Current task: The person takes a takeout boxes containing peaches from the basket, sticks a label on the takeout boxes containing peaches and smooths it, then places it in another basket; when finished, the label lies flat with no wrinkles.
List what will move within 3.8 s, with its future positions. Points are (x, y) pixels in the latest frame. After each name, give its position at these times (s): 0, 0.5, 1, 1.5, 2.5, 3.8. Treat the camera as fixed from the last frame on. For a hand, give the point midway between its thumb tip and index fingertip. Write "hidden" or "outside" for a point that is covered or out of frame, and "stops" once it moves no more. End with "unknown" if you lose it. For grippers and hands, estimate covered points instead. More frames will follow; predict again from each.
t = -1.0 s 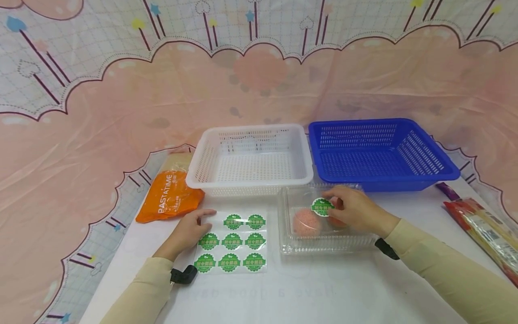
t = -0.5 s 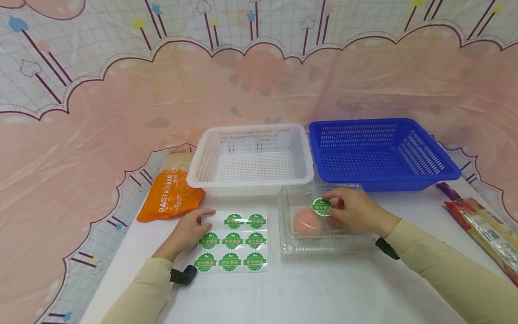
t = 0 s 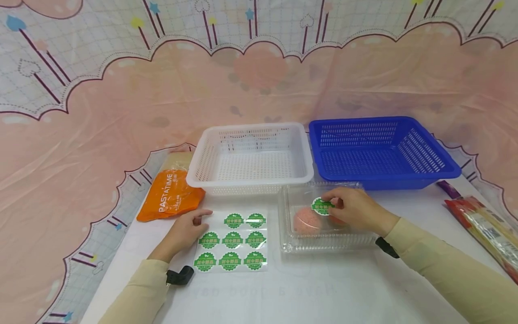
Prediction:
left hand: (206, 219) (202, 221) (208, 220) (230, 222) (260, 227) (275, 222)
right hand: (320, 205) (320, 206) (320, 208) (318, 207) (315, 208) (330, 206)

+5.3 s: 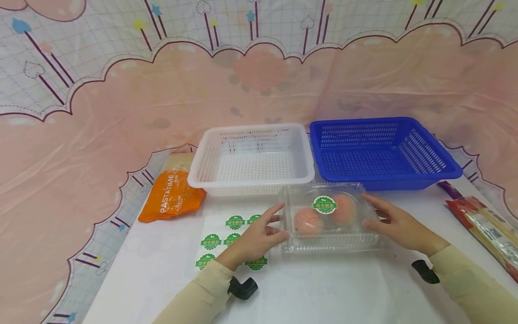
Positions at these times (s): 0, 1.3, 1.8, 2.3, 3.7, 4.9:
clear plastic takeout box with two peaches: (328, 218) (330, 222) (332, 225) (336, 224) (354, 200) (370, 164)
round green and white sticker label: (325, 205) (325, 210) (326, 213) (330, 212) (346, 185) (364, 151)
left hand: (282, 218) (286, 220) (286, 225) (287, 223) (297, 195) (315, 165)
right hand: (358, 207) (358, 213) (363, 217) (371, 216) (391, 194) (410, 158)

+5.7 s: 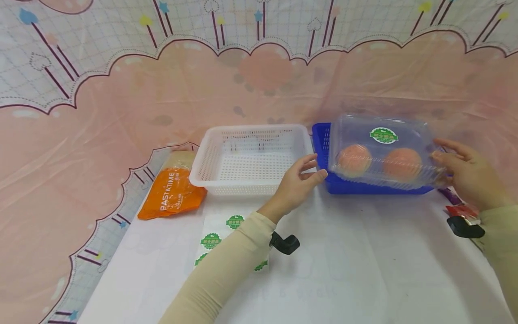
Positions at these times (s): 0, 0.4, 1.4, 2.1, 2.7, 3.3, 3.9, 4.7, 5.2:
clear plastic takeout box with two peaches: (384, 151) (391, 144) (393, 141) (393, 145) (392, 149) (384, 150) (378, 153) (373, 153) (373, 153)
round green and white sticker label: (384, 136) (390, 129) (392, 127) (392, 132) (390, 136) (381, 138) (375, 143) (369, 143) (369, 142)
left hand: (317, 163) (319, 167) (329, 173) stops
right hand: (425, 146) (430, 139) (428, 137) (426, 142) (421, 142) (411, 142) (410, 146) (403, 149) (400, 148)

